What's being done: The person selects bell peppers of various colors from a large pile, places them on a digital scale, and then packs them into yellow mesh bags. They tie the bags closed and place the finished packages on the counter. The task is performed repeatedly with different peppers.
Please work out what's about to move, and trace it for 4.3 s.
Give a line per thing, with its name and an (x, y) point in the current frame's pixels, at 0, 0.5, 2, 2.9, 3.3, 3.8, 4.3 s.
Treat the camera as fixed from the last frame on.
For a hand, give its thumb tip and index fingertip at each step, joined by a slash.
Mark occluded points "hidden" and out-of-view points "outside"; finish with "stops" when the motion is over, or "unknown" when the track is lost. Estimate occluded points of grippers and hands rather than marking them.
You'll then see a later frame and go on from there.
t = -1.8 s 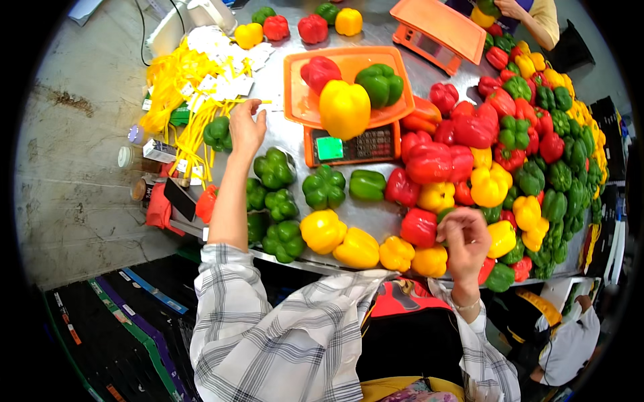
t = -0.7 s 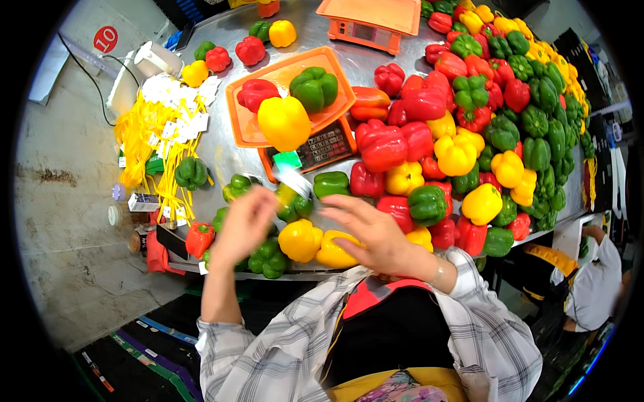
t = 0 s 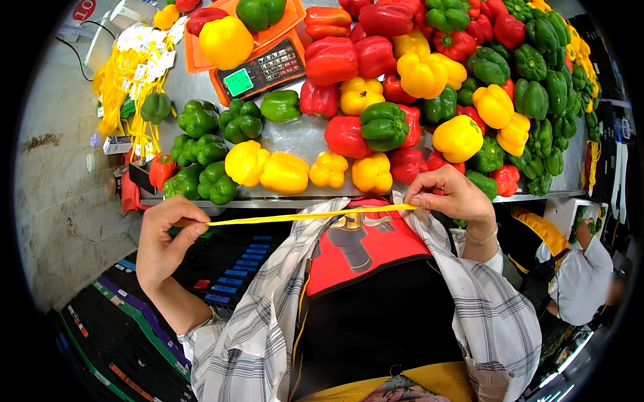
yellow mesh bag with white tag: (307, 215) (310, 155) (296, 127) (337, 118) (272, 136) (276, 122) (296, 111)
left hand: (203, 226)/(202, 220) (179, 229)/(176, 232) (267, 106)/(280, 114) (324, 148)/(328, 146) (246, 95)/(260, 103) (249, 96)/(249, 86) (291, 133)/(299, 122)
right hand: (413, 202)/(408, 201) (417, 141)/(412, 134) (295, 155)/(304, 134) (365, 56)/(340, 68) (298, 184)/(297, 186) (291, 160)/(281, 156) (312, 80)/(300, 92)

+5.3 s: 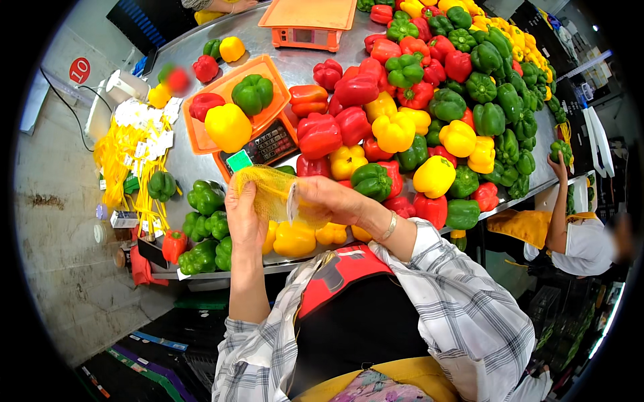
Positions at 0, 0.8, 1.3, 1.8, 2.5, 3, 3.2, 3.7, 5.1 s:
yellow mesh bag with white tag: (272, 193) (258, 149) (208, 106) (213, 107) (232, 107) (230, 109) (234, 115) (233, 116) (227, 76)
red bell pepper: (205, 106) (205, 106) (205, 106) (209, 107) (219, 100) (214, 102) (221, 104) (217, 111) (203, 65)
yellow bell pepper: (227, 128) (227, 128) (227, 128) (227, 128) (227, 128) (227, 128) (227, 128) (228, 134) (221, 86)
left hand: (249, 178)/(254, 170) (243, 166)/(247, 161) (194, 117)/(196, 116) (199, 117)/(201, 111) (200, 104)/(207, 97) (197, 106)/(207, 102) (201, 122)/(212, 112) (213, 120)/(217, 119) (199, 76)/(209, 84)
right hand: (293, 187)/(287, 199) (262, 126)/(263, 131) (215, 85)/(215, 82) (218, 86)/(219, 88) (242, 89)/(234, 92) (236, 88)/(227, 96) (243, 91)/(240, 95) (240, 97)/(242, 96) (251, 57)/(241, 65)

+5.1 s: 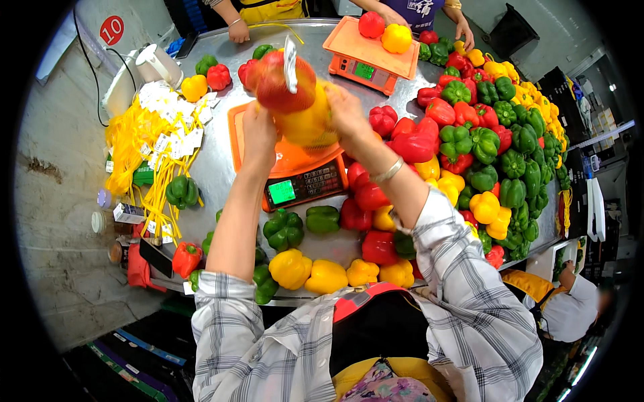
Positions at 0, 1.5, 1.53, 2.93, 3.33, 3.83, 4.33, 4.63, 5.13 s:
yellow mesh bag with white tag: (297, 100) (314, 102) (311, 102) (359, 252) (368, 260) (372, 269) (364, 260) (351, 248) (342, 237)
red bell pepper: (283, 82) (304, 73) (301, 74) (370, 297) (371, 305) (367, 297) (363, 290) (352, 279) (352, 273)
yellow bell pepper: (307, 119) (319, 109) (316, 110) (370, 280) (376, 288) (388, 292) (369, 278) (354, 267) (355, 260)
green bell pepper: hidden (318, 141) (316, 141) (350, 224) (352, 238) (357, 252) (350, 247) (343, 240) (332, 234)
left hand: (269, 91)/(276, 103) (283, 120)/(287, 127) (283, 121)/(286, 129) (301, 238)/(325, 233) (312, 278)/(328, 274) (350, 255)/(355, 250) (370, 237)/(377, 222) (344, 247)/(322, 173) (344, 242)/(330, 200)
right hand: (327, 88)/(311, 91) (339, 104)/(339, 112) (338, 107)/(340, 114) (383, 228)/(386, 223) (397, 239)/(404, 236) (393, 248)/(397, 231) (344, 238)/(337, 229) (336, 224)/(333, 234) (334, 232)/(324, 205)

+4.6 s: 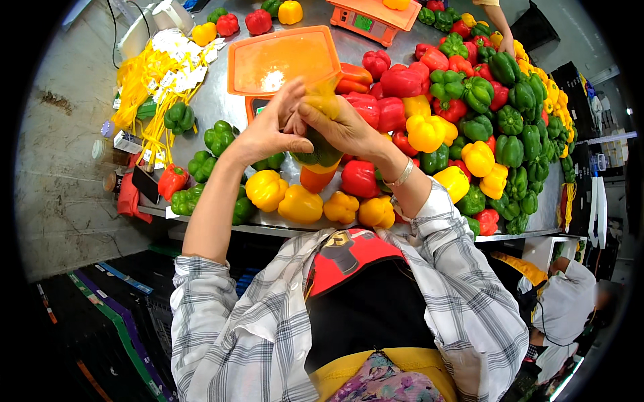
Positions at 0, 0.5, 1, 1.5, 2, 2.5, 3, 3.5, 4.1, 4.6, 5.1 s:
yellow mesh bag with white tag: (318, 146) (310, 134) (306, 128) (314, 138) (318, 139) (311, 146) (325, 133) (321, 132) (312, 142) (319, 144) (322, 146)
yellow bell pepper: (320, 167) (322, 162) (326, 156) hidden hidden hidden (323, 157) (322, 159) (325, 155) (327, 158) (330, 163)
green bell pepper: (317, 151) (308, 141) (309, 135) (317, 143) (320, 143) (319, 144) (326, 131) (321, 128) (310, 140) (316, 140) (321, 144)
left hand: (312, 145)/(300, 77) (314, 145)/(307, 107) (249, 102)/(289, 88) (295, 125)/(294, 103) (288, 120)/(290, 115) (272, 111)/(279, 113) (243, 133)/(248, 126) (301, 136)/(285, 75) (303, 105)/(307, 119) (310, 114)/(313, 112) (318, 127)/(317, 124)
right hand: (301, 107)/(300, 126) (296, 113)/(292, 93) (320, 118)/(323, 112) (322, 120)/(323, 114) (328, 120)/(327, 118) (315, 132)/(306, 115) (325, 101)/(333, 96) (313, 89)/(328, 87) (329, 85)/(327, 74) (323, 112)/(319, 103) (333, 122)/(337, 135)

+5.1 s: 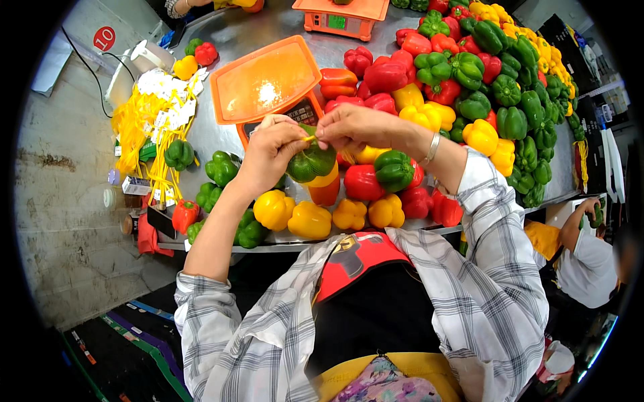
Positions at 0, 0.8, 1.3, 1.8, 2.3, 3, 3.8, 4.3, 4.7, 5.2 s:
yellow mesh bag with white tag: (313, 163) (337, 173) (339, 172) (342, 176) (330, 173) (320, 162) (315, 156) (317, 160) (318, 170) (321, 164)
green bell pepper: (311, 161) (337, 173) (340, 171) (342, 175) (330, 173) (320, 160) (310, 150) (315, 161) (318, 173) (321, 166)
left hand: (305, 145)/(304, 141) (325, 170)/(329, 166) (327, 185)/(333, 174) (327, 199)/(329, 188) (311, 181)/(316, 180) (316, 158)/(314, 155) (313, 153)/(311, 145) (314, 157)/(309, 152) (317, 161)/(311, 145) (313, 154)/(302, 131)
right hand: (318, 137)/(325, 149) (299, 190)/(286, 193) (306, 243)/(296, 246) (283, 169)/(290, 182) (307, 145)/(305, 145) (334, 153)/(335, 147) (323, 159)/(330, 157) stops

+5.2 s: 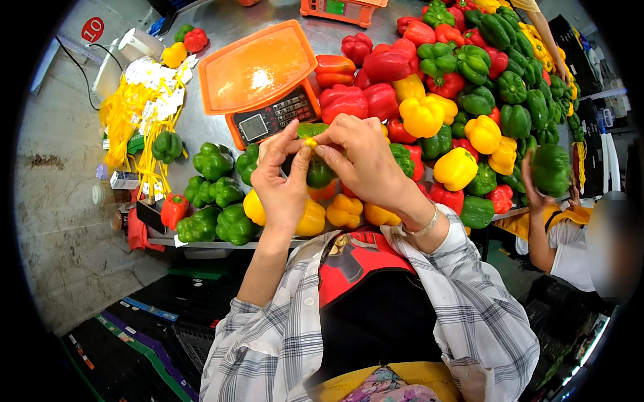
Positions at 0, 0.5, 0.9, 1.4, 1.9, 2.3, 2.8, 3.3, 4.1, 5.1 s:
yellow mesh bag with white tag: (316, 161) (313, 151) (304, 152) (313, 158) (312, 152) (339, 155) (323, 148) (321, 151) (323, 150) (286, 142)
red bell pepper: (322, 191) hidden hidden hidden hidden (360, 188) (342, 185) (341, 185) (339, 186) (315, 184)
yellow bell pepper: hidden hidden hidden hidden hidden (353, 177) (339, 167) (338, 169) (338, 168) (303, 161)
green bell pepper: (316, 163) (313, 151) (305, 156) (316, 163) (314, 162) (339, 155) (320, 145) (317, 147) (320, 146) (277, 132)
left hand: (307, 149)/(295, 124) (308, 147)/(290, 123) (292, 141)/(272, 125) (295, 143)/(292, 129) (295, 146)/(297, 133) (315, 147)/(315, 141) (303, 143)/(303, 141) (300, 144)/(301, 143) (305, 144)/(304, 139) (304, 160)/(269, 129)
right hand: (322, 153)/(325, 149) (322, 144)/(331, 140) (310, 149)/(318, 143) (314, 133)/(315, 136) (311, 120)/(314, 122) (361, 127)/(363, 125) (499, 142)/(500, 139) (501, 145)/(502, 140) (511, 151)/(515, 137) (300, 154)/(294, 108)

